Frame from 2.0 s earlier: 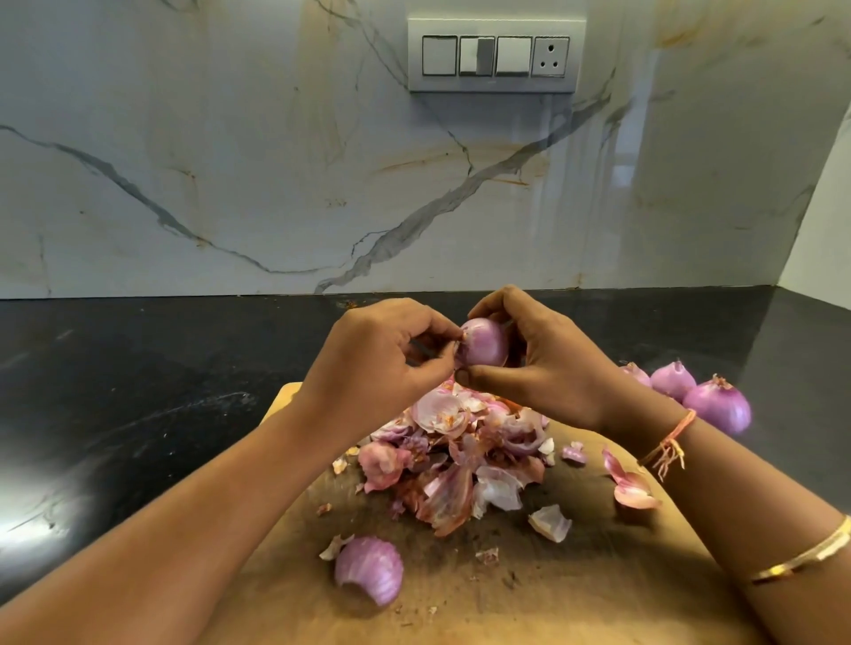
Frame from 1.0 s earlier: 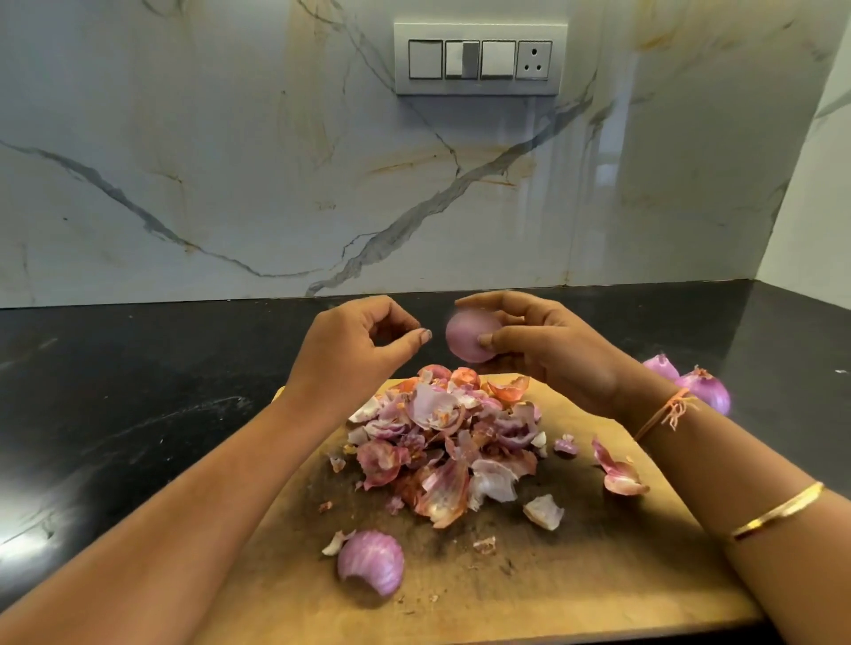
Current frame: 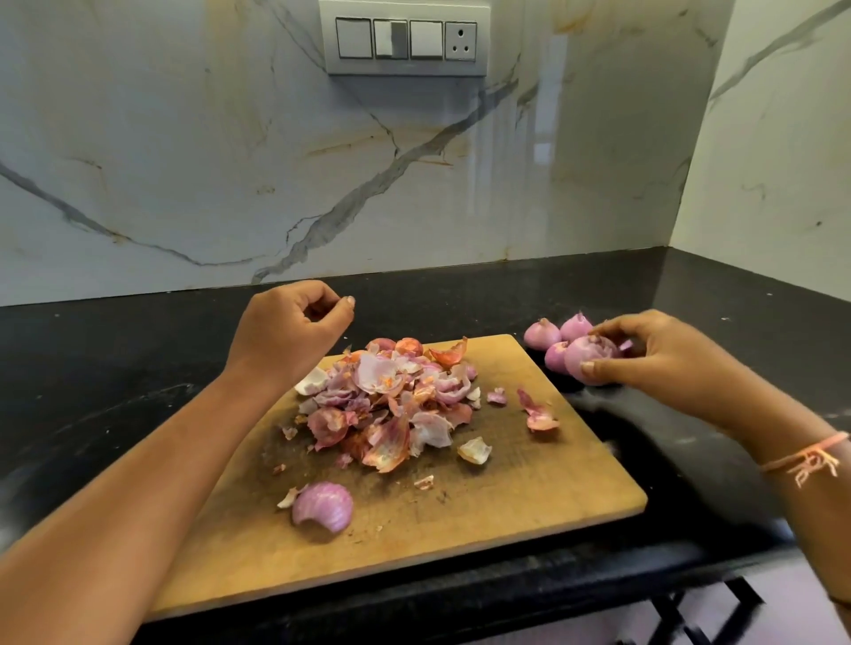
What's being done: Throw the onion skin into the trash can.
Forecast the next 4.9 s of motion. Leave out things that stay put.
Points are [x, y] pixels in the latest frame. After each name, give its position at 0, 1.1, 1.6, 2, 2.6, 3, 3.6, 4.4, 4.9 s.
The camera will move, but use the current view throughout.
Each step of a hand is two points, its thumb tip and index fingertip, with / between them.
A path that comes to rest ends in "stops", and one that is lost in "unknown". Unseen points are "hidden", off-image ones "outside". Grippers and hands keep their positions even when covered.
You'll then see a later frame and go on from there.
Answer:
peeled red onion: [590, 359] hidden [597, 380] stops
large pile of onion skins: [390, 399] [390, 399] [375, 417] [381, 417] [382, 424] [386, 422] [392, 420] [372, 320] [357, 311]
left hand: [350, 295]/[347, 316] [316, 294]/[333, 308] [351, 304]/[381, 354] [339, 301]/[357, 316] [329, 299]/[335, 309] [334, 352]/[308, 338] [347, 333]/[349, 337] [339, 266]/[362, 289] [324, 259]/[344, 271]
right hand: [573, 369]/[580, 342] [441, 321]/[432, 317] [389, 349]/[376, 352] [356, 327]/[352, 349] [462, 336]/[445, 332] [389, 321]/[408, 314] [362, 336]/[348, 356] [359, 267]/[337, 298] [342, 274]/[322, 290]

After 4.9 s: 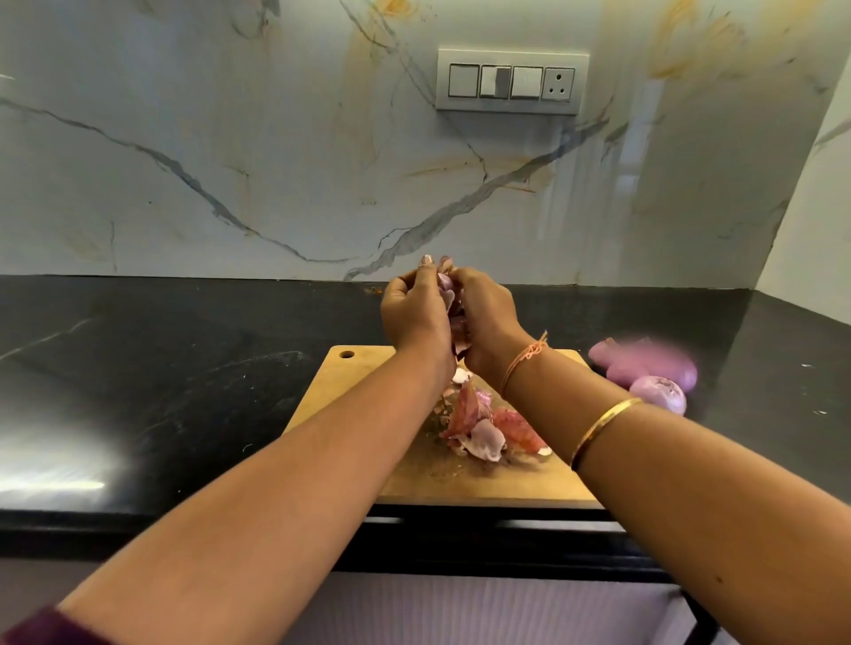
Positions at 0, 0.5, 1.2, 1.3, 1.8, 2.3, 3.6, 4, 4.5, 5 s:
large pile of onion skins: [451, 306] [497, 311] [787, 415] [806, 422] outside outside outside hidden hidden hidden
left hand: [431, 261]/[445, 273] [476, 267]/[501, 283] [747, 349]/[806, 391] [762, 354]/[824, 397] outside outside outside outside outside [498, 314]/[533, 333]
right hand: [443, 275]/[427, 285] [486, 283]/[470, 286] [784, 384]/[751, 376] [802, 392]/[771, 386] outside outside outside outside outside [570, 359]/[553, 360]

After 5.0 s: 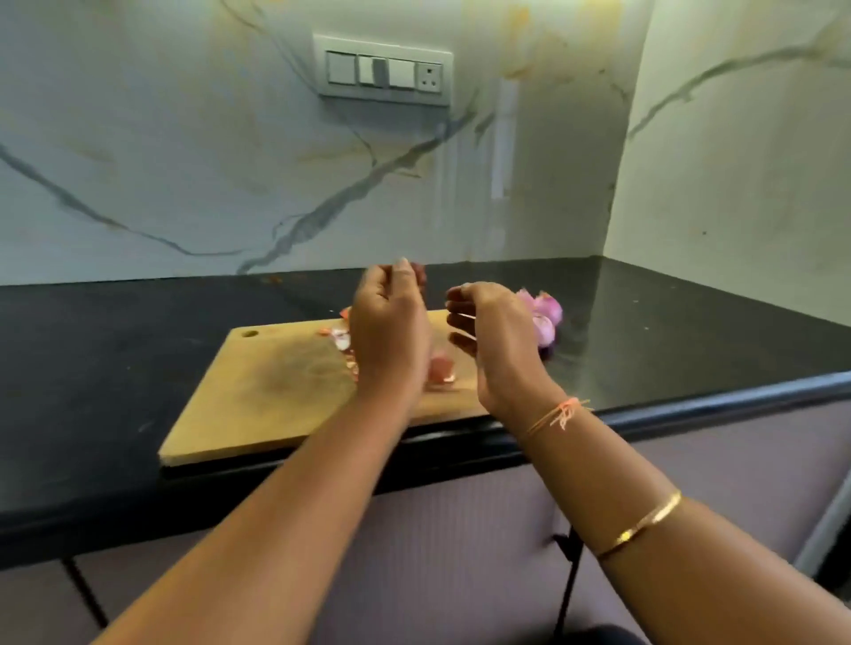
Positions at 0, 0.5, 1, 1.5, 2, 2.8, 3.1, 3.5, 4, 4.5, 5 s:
small bunch of onion skins: [437, 370] [437, 370] [395, 363] [392, 364] [399, 369] [351, 368] [350, 353] [409, 312] [391, 292] [339, 303] [333, 310]
left hand: [393, 256]/[424, 268] [275, 280]/[296, 302] [277, 286]/[288, 311] [281, 287]/[293, 313] [278, 310]/[309, 300] [276, 303]/[290, 304] [278, 302]/[297, 305] [292, 308]/[314, 300] [367, 283]/[396, 278] [315, 297]/[342, 273] [328, 276]/[346, 273]
right hand: [459, 293]/[445, 295] [369, 266]/[365, 288] [326, 310]/[320, 333] [370, 326]/[341, 344] [389, 304]/[373, 340] [327, 363]/[331, 353] [345, 349]/[338, 340] [405, 308]/[395, 302] [380, 298]/[362, 289] [340, 289]/[329, 271] [306, 281]/[306, 292]

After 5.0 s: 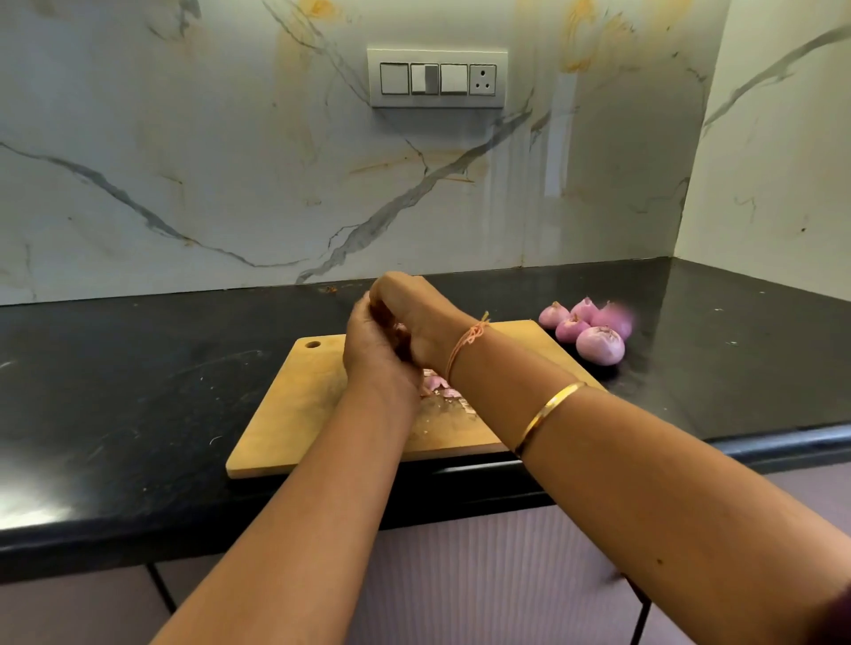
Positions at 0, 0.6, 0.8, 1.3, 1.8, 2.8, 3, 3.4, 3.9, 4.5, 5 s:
small bunch of onion skins: [391, 332] [339, 332] [331, 336] [329, 342] [333, 336] [171, 359] [198, 362] [293, 338] [331, 355] [341, 406] [412, 539]
tiny onion skin scraps: [439, 387] [439, 387] [419, 387] [427, 392] [435, 397] [430, 397] [429, 397] [429, 397] [426, 418] [440, 432] [440, 432]
left hand: [384, 292]/[402, 289] [331, 321]/[325, 324] [315, 319]/[323, 317] [312, 329]/[319, 323] [316, 322]/[335, 303] [153, 349]/[156, 332] [178, 349]/[195, 330] [286, 322]/[291, 316] [314, 336]/[335, 320] [314, 379]/[350, 360] [389, 490]/[443, 492]
right hand: [362, 298]/[362, 308] [434, 320]/[440, 337] [417, 352]/[419, 377] [384, 381]/[367, 380] [438, 369]/[418, 377] [264, 378]/[256, 383] [304, 328]/[289, 344] [432, 355]/[408, 364] [421, 401]/[395, 406] [444, 374]/[420, 382] [480, 345]/[466, 355]

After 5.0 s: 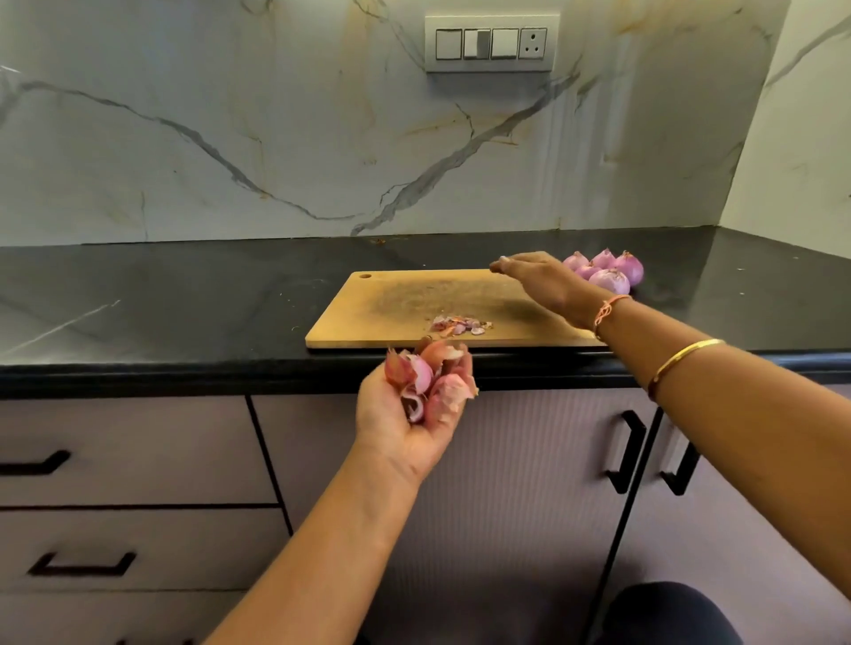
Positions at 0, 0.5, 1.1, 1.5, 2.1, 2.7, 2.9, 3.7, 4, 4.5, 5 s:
small bunch of onion skins: [431, 380] [483, 445] [480, 422] [476, 420] [474, 418] stops
tiny onion skin scraps: [457, 326] [456, 325] [455, 327] [458, 342] [462, 357] [466, 355] [466, 355] [466, 355] [466, 355] [466, 355] [472, 368]
left hand: [418, 355]/[453, 343] [488, 439]/[516, 429] [484, 385]/[518, 401] [477, 387]/[510, 395] [476, 379]/[510, 383] [475, 382]/[510, 389] stops
right hand: [497, 268]/[488, 281] [461, 301]/[448, 312] [437, 300]/[419, 317] [433, 311]/[418, 334] [439, 318]/[421, 340] [452, 284]/[427, 296] [431, 333]/[414, 321] [457, 320]/[432, 316] [491, 337]/[469, 314] [472, 314]/[453, 306] [444, 353]/[420, 349]

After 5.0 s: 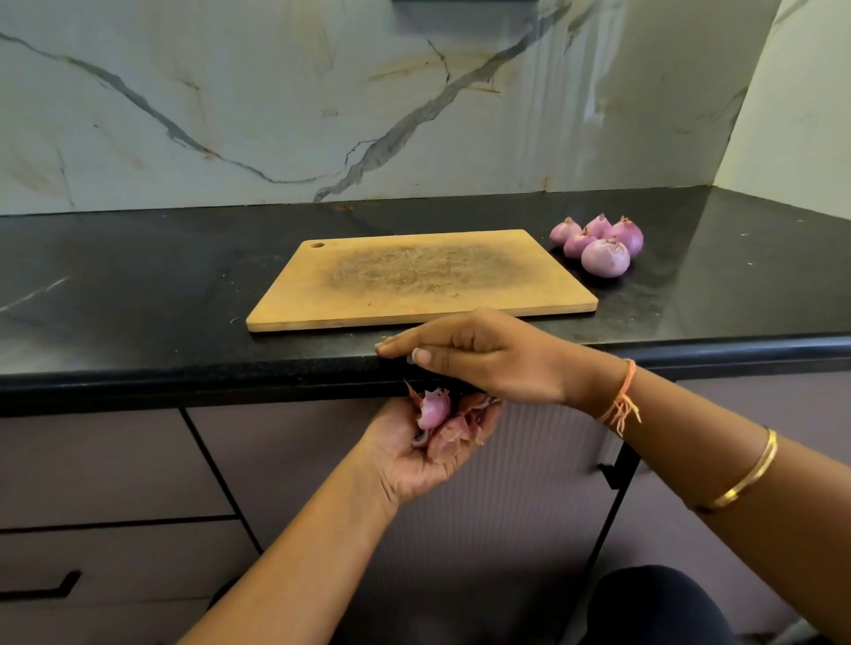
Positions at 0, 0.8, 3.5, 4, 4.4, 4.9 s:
small bunch of onion skins: [449, 420] [449, 415] outside hidden hidden hidden
tiny onion skin scraps: [450, 365] [462, 392] hidden hidden hidden hidden
left hand: [449, 384]/[489, 389] [454, 388]/[478, 387] outside outside [715, 487]/[730, 457] [585, 268]/[599, 232]
right hand: [414, 352]/[385, 345] [397, 321]/[381, 308] outside outside [765, 491]/[764, 457] [671, 252]/[678, 231]

